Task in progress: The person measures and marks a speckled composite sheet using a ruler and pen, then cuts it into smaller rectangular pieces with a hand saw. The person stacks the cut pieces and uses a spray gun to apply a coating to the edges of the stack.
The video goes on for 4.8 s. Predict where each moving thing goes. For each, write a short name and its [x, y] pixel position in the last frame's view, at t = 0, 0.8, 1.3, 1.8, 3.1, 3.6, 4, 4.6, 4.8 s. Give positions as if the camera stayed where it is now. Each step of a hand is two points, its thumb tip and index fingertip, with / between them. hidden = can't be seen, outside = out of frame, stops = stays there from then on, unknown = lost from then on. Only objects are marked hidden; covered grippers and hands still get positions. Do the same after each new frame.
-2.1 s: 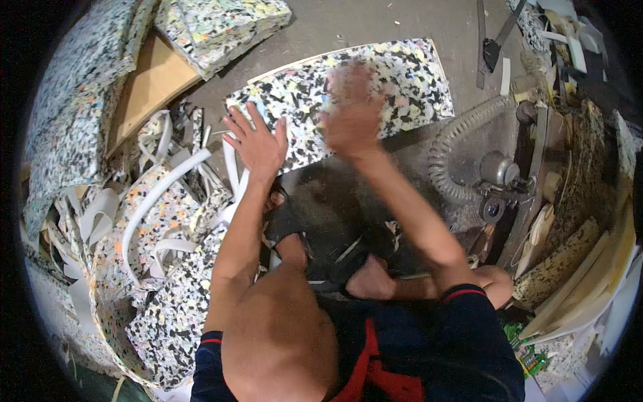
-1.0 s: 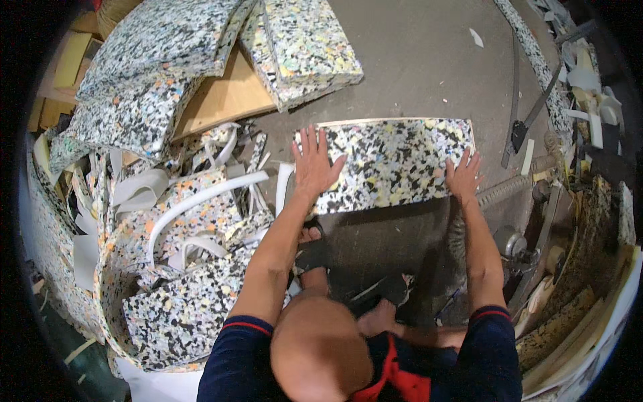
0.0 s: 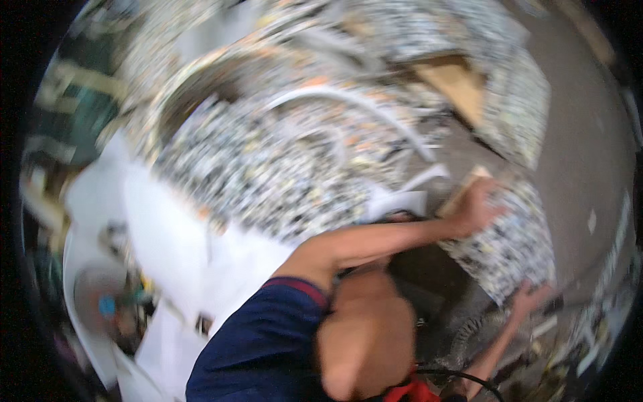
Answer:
speckled foam panel with wood backing: [502, 239] [488, 270] [486, 251] [503, 299] [497, 257] [508, 229] [502, 211] [492, 205] [494, 203]
large white foam sheet: [241, 266] [241, 299] [185, 279] [103, 291] hidden hidden hidden [302, 184] [302, 184]
left hand: [497, 212]/[488, 184] [249, 348]/[243, 323] [138, 302]/[132, 288] [65, 320]/[59, 324] [394, 202]/[399, 153] [477, 153]/[465, 146] [485, 137]/[456, 118] [468, 171]/[468, 145] [470, 161]/[465, 133]
right hand: [525, 276]/[548, 276] [491, 269]/[513, 255] [496, 262]/[518, 253] [497, 262]/[512, 254] [483, 251]/[520, 242] [498, 214]/[526, 212] [516, 195]/[540, 197] [538, 223]/[550, 231] [519, 225]/[534, 233]

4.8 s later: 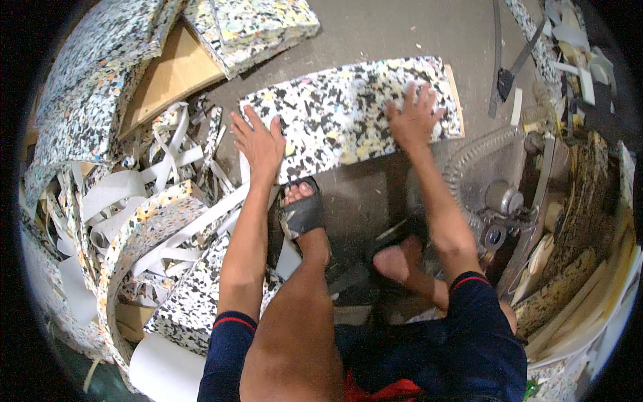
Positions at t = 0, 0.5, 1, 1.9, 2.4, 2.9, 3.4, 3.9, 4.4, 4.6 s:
speckled foam panel with wood backing: [344, 116] [353, 111] [347, 111] [381, 76] [385, 82] [385, 83] [385, 88] [376, 83] [377, 74] [378, 69]
metal spray gun with coiled hose: [507, 201] [507, 201] [507, 201] [506, 200] [448, 166] [356, 158] [366, 165] [429, 141] [467, 131] [478, 125]
left hand: [276, 121]/[245, 109] [261, 110]/[239, 122] [258, 120]/[251, 143] [277, 83]/[267, 94] [264, 98]/[280, 91] [264, 103]/[281, 99] [267, 103]/[284, 98] [264, 98]/[279, 92] [256, 87]/[270, 79] [256, 79]/[268, 72]
right hand: [394, 96]/[419, 80] [362, 120]/[383, 92] [423, 115]/[445, 101] [516, 207]/[514, 213] [469, 194]/[465, 182] [384, 156]/[366, 162] [394, 162]/[380, 167] [463, 127]/[441, 146] [505, 115]/[482, 126] [521, 107]/[498, 113]

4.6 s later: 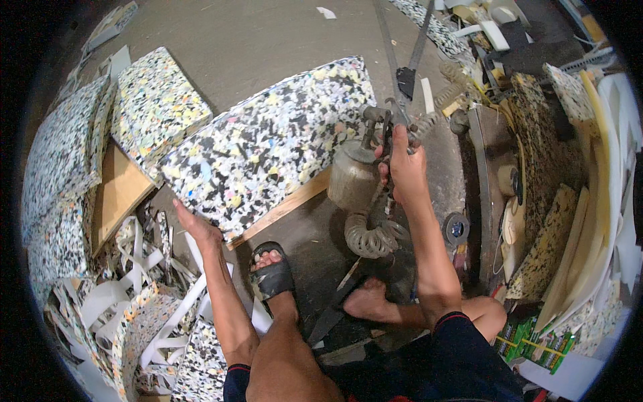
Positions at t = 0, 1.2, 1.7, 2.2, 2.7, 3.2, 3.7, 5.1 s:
speckled foam panel with wood backing: [269, 144] [271, 145] [265, 150] [269, 150] [267, 159] [265, 166] [264, 166] [269, 171]
metal spray gun with coiled hose: [364, 163] [406, 207] [376, 241] [389, 212] [361, 223] [321, 243] [328, 280] [300, 288]
left hand: [174, 197]/[185, 183] [164, 185]/[173, 171] [166, 188]/[176, 172] [168, 191]/[178, 175] [171, 197]/[183, 180] [174, 203]/[189, 184] [170, 199]/[185, 180] [237, 204]/[245, 186]
right hand: [398, 123]/[382, 139] [431, 161]/[417, 175] [400, 202]/[388, 214] [414, 179]/[406, 192] [391, 192]/[383, 203] [366, 223]/[352, 217] [356, 260]/[354, 267] [366, 268]/[354, 253]

